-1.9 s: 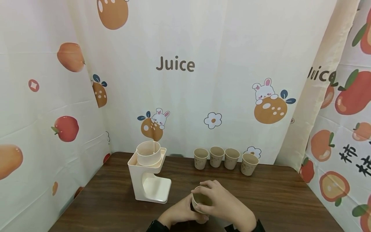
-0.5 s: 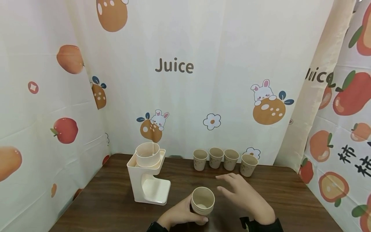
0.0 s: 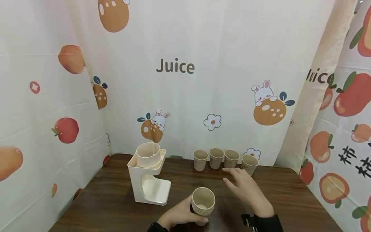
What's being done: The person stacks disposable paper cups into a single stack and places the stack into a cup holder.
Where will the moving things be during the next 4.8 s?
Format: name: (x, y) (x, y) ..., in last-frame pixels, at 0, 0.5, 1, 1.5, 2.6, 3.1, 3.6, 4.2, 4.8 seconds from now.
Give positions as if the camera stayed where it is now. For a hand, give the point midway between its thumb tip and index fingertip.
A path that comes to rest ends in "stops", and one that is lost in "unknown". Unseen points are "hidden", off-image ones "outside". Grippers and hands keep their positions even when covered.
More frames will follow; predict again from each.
brown paper cup: (250, 164) (250, 164) (250, 164) (246, 167) (246, 169) (243, 171) (236, 173) (226, 175) (223, 176)
right hand: (224, 176) (235, 167) (244, 159) (244, 159) (242, 163) (240, 165) (232, 168) (222, 168) (217, 168)

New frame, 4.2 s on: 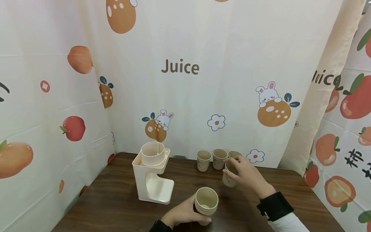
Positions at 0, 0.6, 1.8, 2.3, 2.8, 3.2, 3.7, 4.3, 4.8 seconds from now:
brown paper cup: (230, 175) (227, 176) (211, 190) (207, 195) (205, 199) (205, 202) (204, 202) (204, 202) (206, 199)
right hand: (225, 168) (220, 169) (202, 185) (198, 191) (197, 198) (195, 202) (196, 204) (195, 203) (198, 194)

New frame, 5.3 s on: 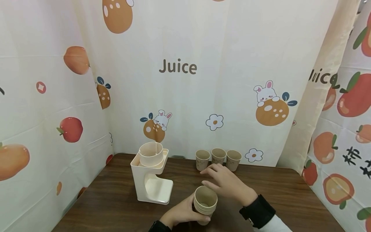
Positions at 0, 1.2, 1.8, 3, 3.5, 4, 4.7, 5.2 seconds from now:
brown paper cup: (202, 160) (202, 160) (200, 160) (200, 163) (200, 166) (202, 169) (205, 170) (210, 169)
right hand: (203, 181) (199, 163) (197, 155) (194, 158) (194, 162) (194, 166) (198, 167) (202, 165)

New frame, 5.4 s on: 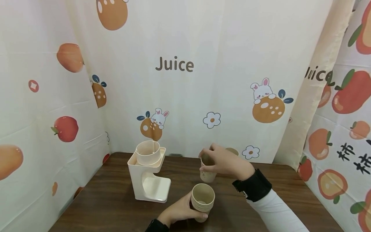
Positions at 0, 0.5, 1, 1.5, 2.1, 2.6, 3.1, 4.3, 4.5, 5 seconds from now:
brown paper cup: (208, 169) (210, 173) (207, 182) (204, 189) (202, 194) (200, 198) (200, 198) (203, 194) hidden hidden
right hand: (200, 166) (202, 171) (199, 180) (195, 188) (193, 195) (193, 200) (194, 202) (202, 184) (207, 179) (216, 172)

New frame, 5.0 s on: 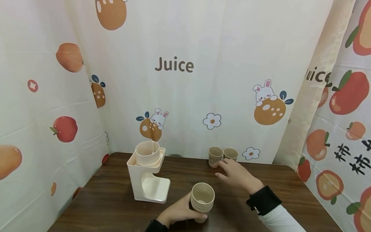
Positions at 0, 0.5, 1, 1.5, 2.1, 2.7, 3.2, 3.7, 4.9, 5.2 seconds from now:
brown paper cup: (230, 155) (230, 155) (228, 159) (228, 158) (228, 159) (229, 161) (229, 164) (230, 168) (222, 176) (220, 176)
right hand: (216, 173) (225, 163) (228, 156) (227, 153) (225, 155) (226, 157) (225, 159) (225, 163) (216, 175) (214, 173)

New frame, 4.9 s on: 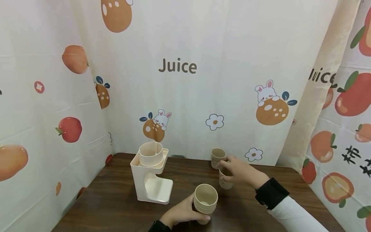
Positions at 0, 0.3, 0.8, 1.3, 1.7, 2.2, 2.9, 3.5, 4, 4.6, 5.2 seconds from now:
brown paper cup: (226, 177) (224, 176) (219, 175) (214, 180) (209, 186) (207, 192) (203, 197) (203, 199) (204, 198) (205, 196) (206, 193)
right hand: (219, 175) (217, 174) (214, 173) (207, 181) (203, 186) (200, 194) (197, 203) (197, 205) (196, 202) (201, 192) (206, 181)

